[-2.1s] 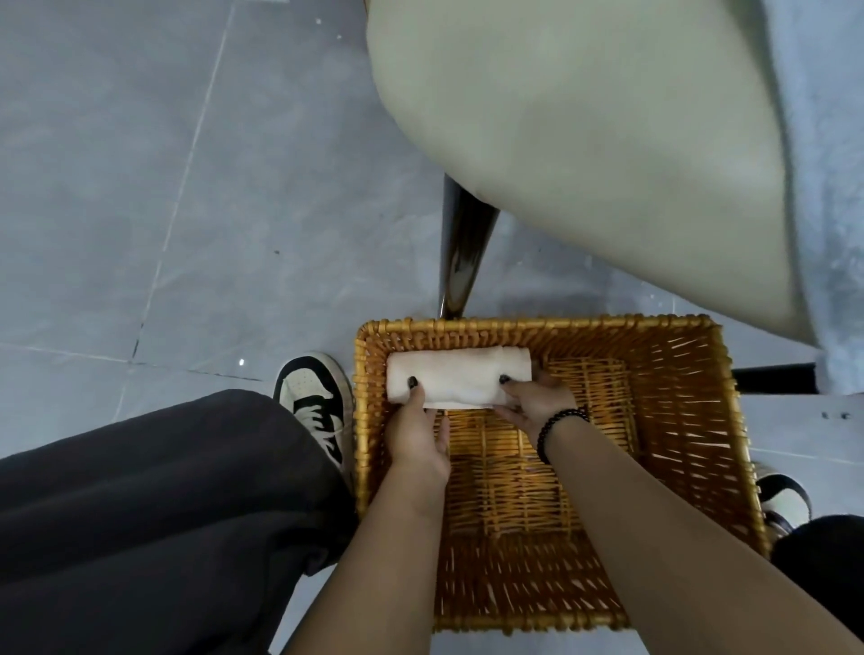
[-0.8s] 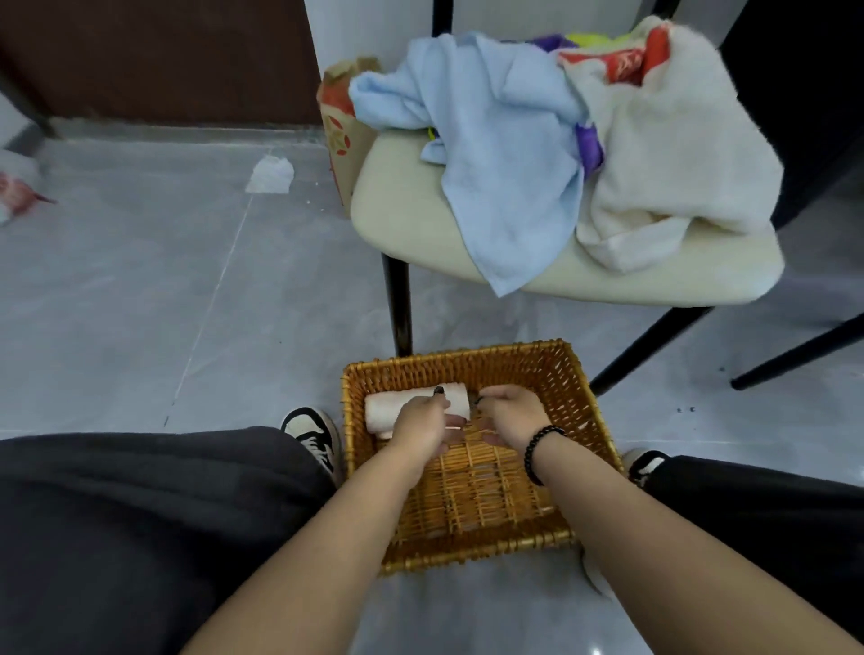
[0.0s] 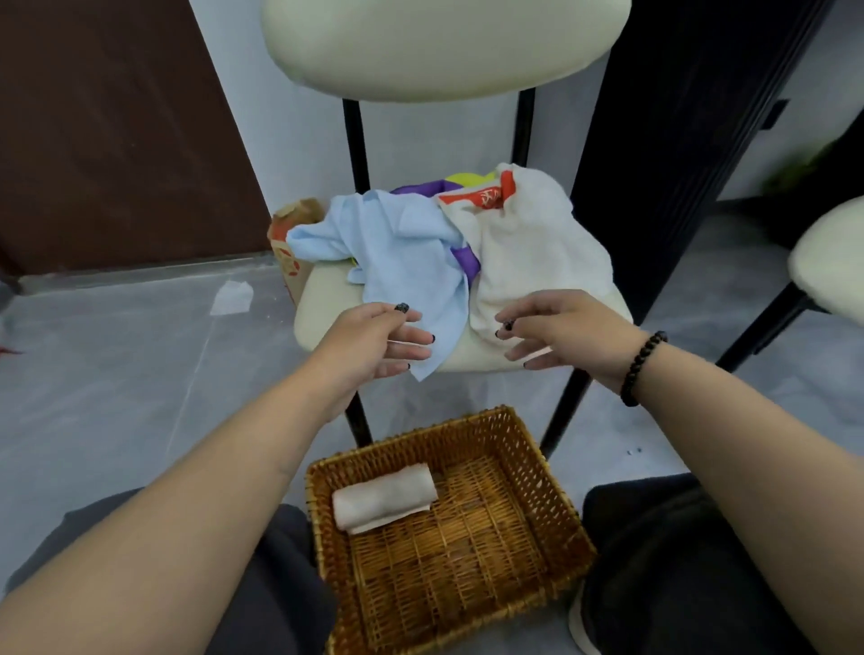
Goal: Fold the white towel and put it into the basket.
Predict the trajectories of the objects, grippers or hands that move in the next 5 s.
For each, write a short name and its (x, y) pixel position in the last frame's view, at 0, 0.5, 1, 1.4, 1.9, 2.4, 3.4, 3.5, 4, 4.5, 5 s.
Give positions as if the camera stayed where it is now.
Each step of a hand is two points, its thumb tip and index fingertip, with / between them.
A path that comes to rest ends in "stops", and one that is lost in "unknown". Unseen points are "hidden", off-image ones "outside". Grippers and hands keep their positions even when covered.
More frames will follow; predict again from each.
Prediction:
white towel with red lettering: (531, 250) (531, 250) (509, 248) (514, 281) (506, 353) (468, 393) (417, 387) (420, 373) (475, 336) (457, 368) (458, 366)
left hand: (405, 306)/(421, 317) (438, 256)/(453, 260) (471, 259)/(484, 290) (493, 287)/(499, 248) (466, 301)/(498, 301) (457, 301)/(439, 323) (406, 286)/(420, 293) (377, 287)/(399, 288) (272, 294)/(289, 302) (395, 238)/(413, 253) (398, 244)/(411, 245)
right hand: (508, 327)/(496, 325) (515, 286)/(504, 249) (544, 260)/(539, 258) (576, 307)/(549, 285) (544, 304)/(507, 231) (522, 287)/(524, 300) (516, 259)/(513, 277) (530, 250)/(525, 269) (663, 202)/(650, 215) (567, 241)/(549, 216) (493, 335)/(451, 333)

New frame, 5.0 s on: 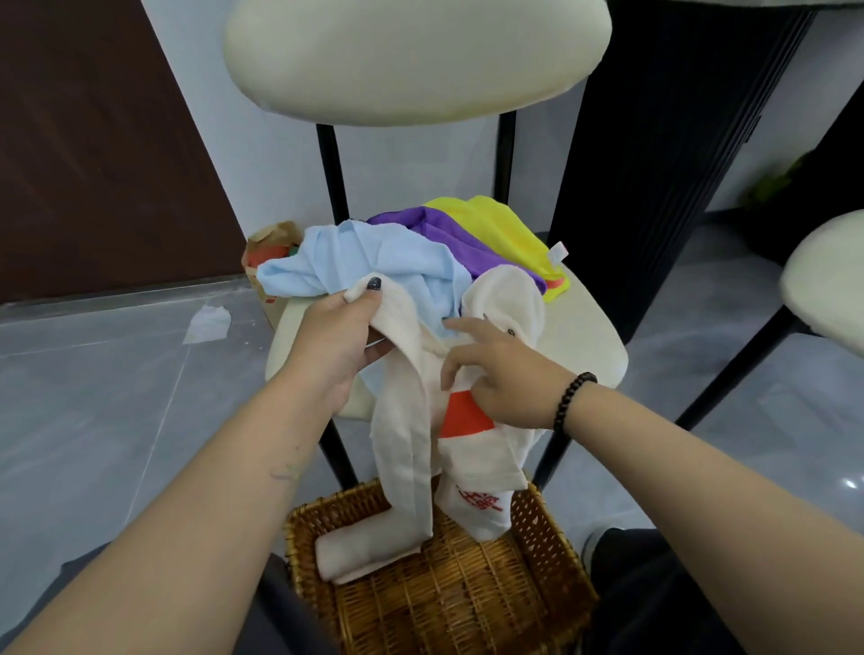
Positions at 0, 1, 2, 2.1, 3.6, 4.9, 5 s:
white towel with red lettering: (445, 412) (469, 434) (476, 434) (476, 442) (534, 417) (465, 417) (455, 412)
left hand: (376, 288)/(390, 288) (415, 309)/(426, 301) (458, 360)/(479, 337) (460, 362)/(481, 338) (504, 464)/(486, 475) (299, 360)/(313, 356) (283, 344)/(300, 341)
right hand: (482, 383)/(436, 382) (483, 328)/(506, 350) (474, 339)/(490, 350) (471, 342)/(488, 356) (590, 254)/(591, 258) (655, 279)/(643, 288) (649, 287)/(630, 285)

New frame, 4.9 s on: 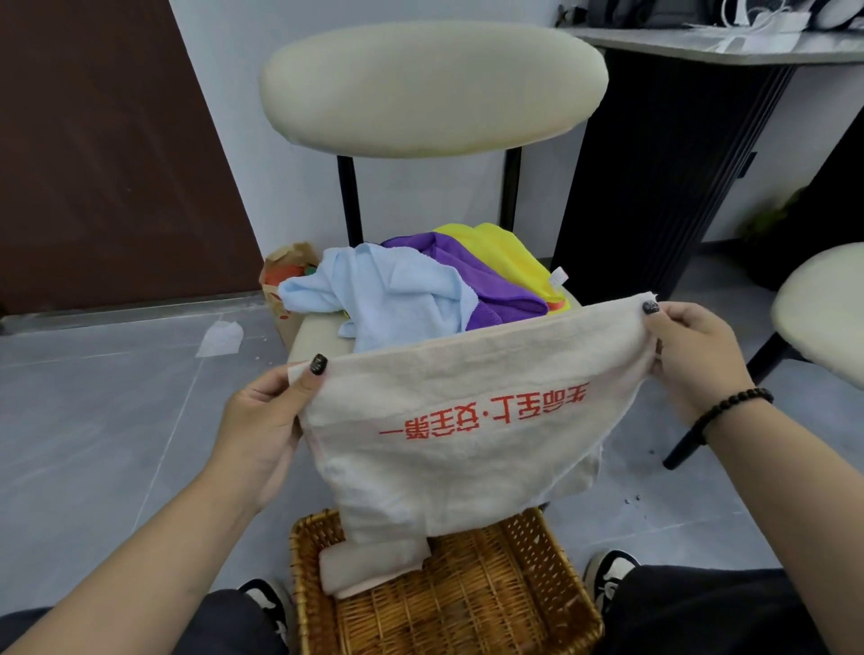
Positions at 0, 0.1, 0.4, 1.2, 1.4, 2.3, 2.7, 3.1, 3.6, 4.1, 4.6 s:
white towel with red lettering: (470, 425) (460, 420) (455, 410) (447, 349) (450, 349) (448, 366) (448, 351) stops
left hand: (323, 367)/(333, 364) (309, 352)/(322, 351) (290, 325)/(290, 319) (309, 227)/(297, 225) (308, 228)/(305, 224) (394, 293)/(370, 258) (407, 307)/(395, 259) (412, 378)/(402, 340) (425, 404)/(417, 362) (386, 415)/(356, 371) (401, 459)/(405, 442)
right hand: (646, 303)/(635, 311) (640, 310)/(623, 308) (617, 308)/(604, 295) (564, 213)/(565, 207) (545, 213)/(547, 206) (477, 290)/(489, 266) (496, 298)/(493, 263) (486, 355)/(486, 316) (455, 407)/(448, 371) (534, 388)/(547, 351) (481, 453)/(473, 443)

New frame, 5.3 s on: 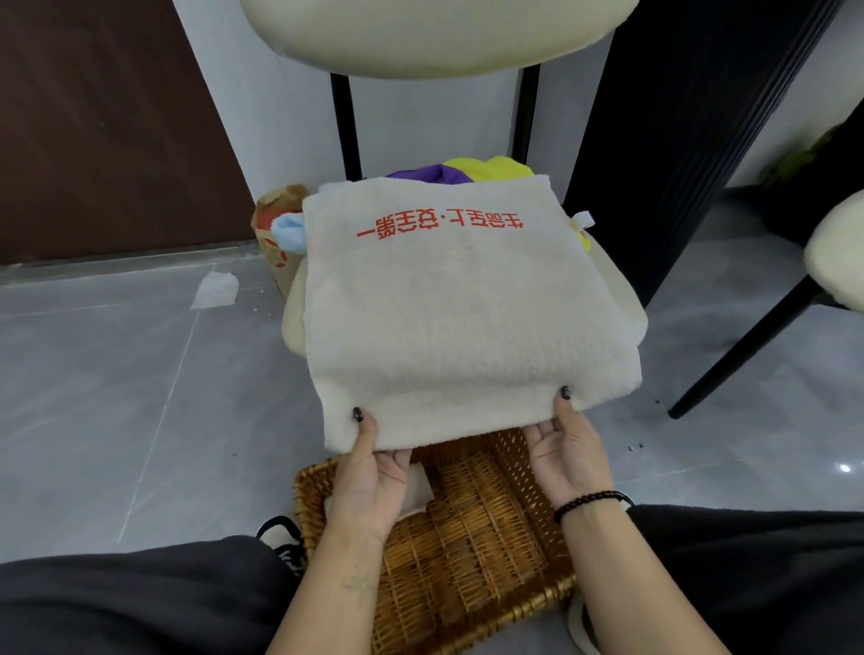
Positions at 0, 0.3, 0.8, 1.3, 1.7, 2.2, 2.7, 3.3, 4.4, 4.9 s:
white towel with red lettering: (459, 311) (466, 318) (458, 312) (467, 304) (461, 269) (453, 255) (447, 251) (437, 258) (439, 229) (442, 204)
left hand: (372, 407)/(378, 390) (354, 412)/(366, 400) (341, 411)/(346, 406) (292, 410)/(324, 390) (278, 342)/(292, 335) (284, 224)/(304, 228) (307, 184)/(317, 212) (301, 191)/(307, 209) (314, 151)/(312, 148) (267, 142)/(266, 116)
right hand: (553, 389)/(544, 375) (624, 384)/(615, 373) (623, 380)/(610, 394) (685, 348)/(653, 347) (691, 276)/(676, 271) (622, 212)/(614, 213) (567, 176)/(565, 186) (544, 179)/(541, 183) (547, 165)/(548, 157) (611, 125)/(609, 94)

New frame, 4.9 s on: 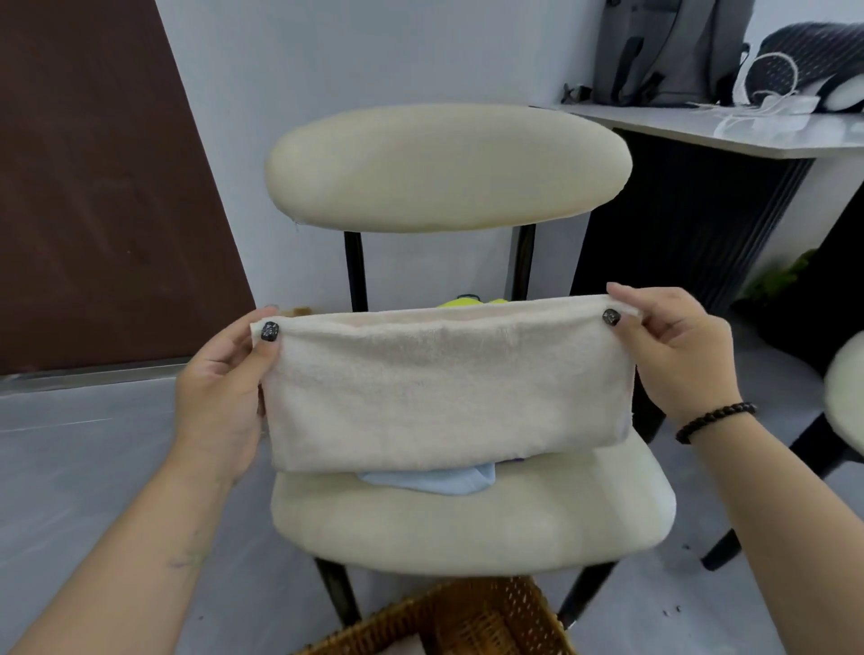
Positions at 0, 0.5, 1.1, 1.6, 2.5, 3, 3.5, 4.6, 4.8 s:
white towel with red lettering: (450, 386) (475, 494) (465, 465) (463, 467) (463, 467) (463, 467) (463, 466) (497, 428) (477, 419)
left hand: (276, 331)/(277, 309) (264, 403)/(279, 388) (309, 384)/(316, 381) (418, 418)/(425, 400) (430, 483)/(416, 419) (355, 476)/(332, 427) (340, 446)/(313, 423) (370, 495)/(363, 473) (405, 520)/(402, 504)
right hand: (616, 313)/(611, 286) (680, 372)/(665, 377) (596, 357)/(580, 354) (482, 403)/(472, 388) (456, 469)/(452, 433) (532, 473)/(556, 413) (579, 429)/(602, 417) (573, 304)/(585, 301) (504, 285)/(511, 280)

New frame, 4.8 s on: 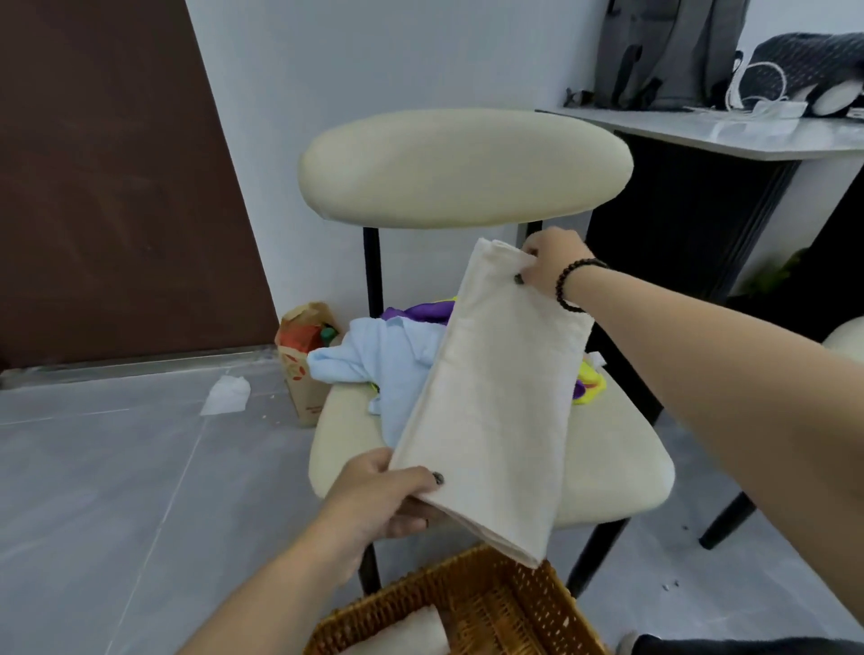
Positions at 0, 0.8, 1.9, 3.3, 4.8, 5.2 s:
white towel with red lettering: (497, 394) (481, 405) (488, 412) (485, 401) (481, 408) (480, 409)
left hand: (437, 479)/(432, 467) (433, 464)/(416, 452) (445, 485)/(417, 426) (440, 464)/(445, 465) (437, 457)/(444, 460) (445, 452)/(425, 463)
right hand: (518, 276)/(525, 271) (525, 410)/(540, 377) (548, 495)/(576, 462) (566, 472)/(549, 471) (543, 464)/(535, 467) (537, 458)/(544, 454)

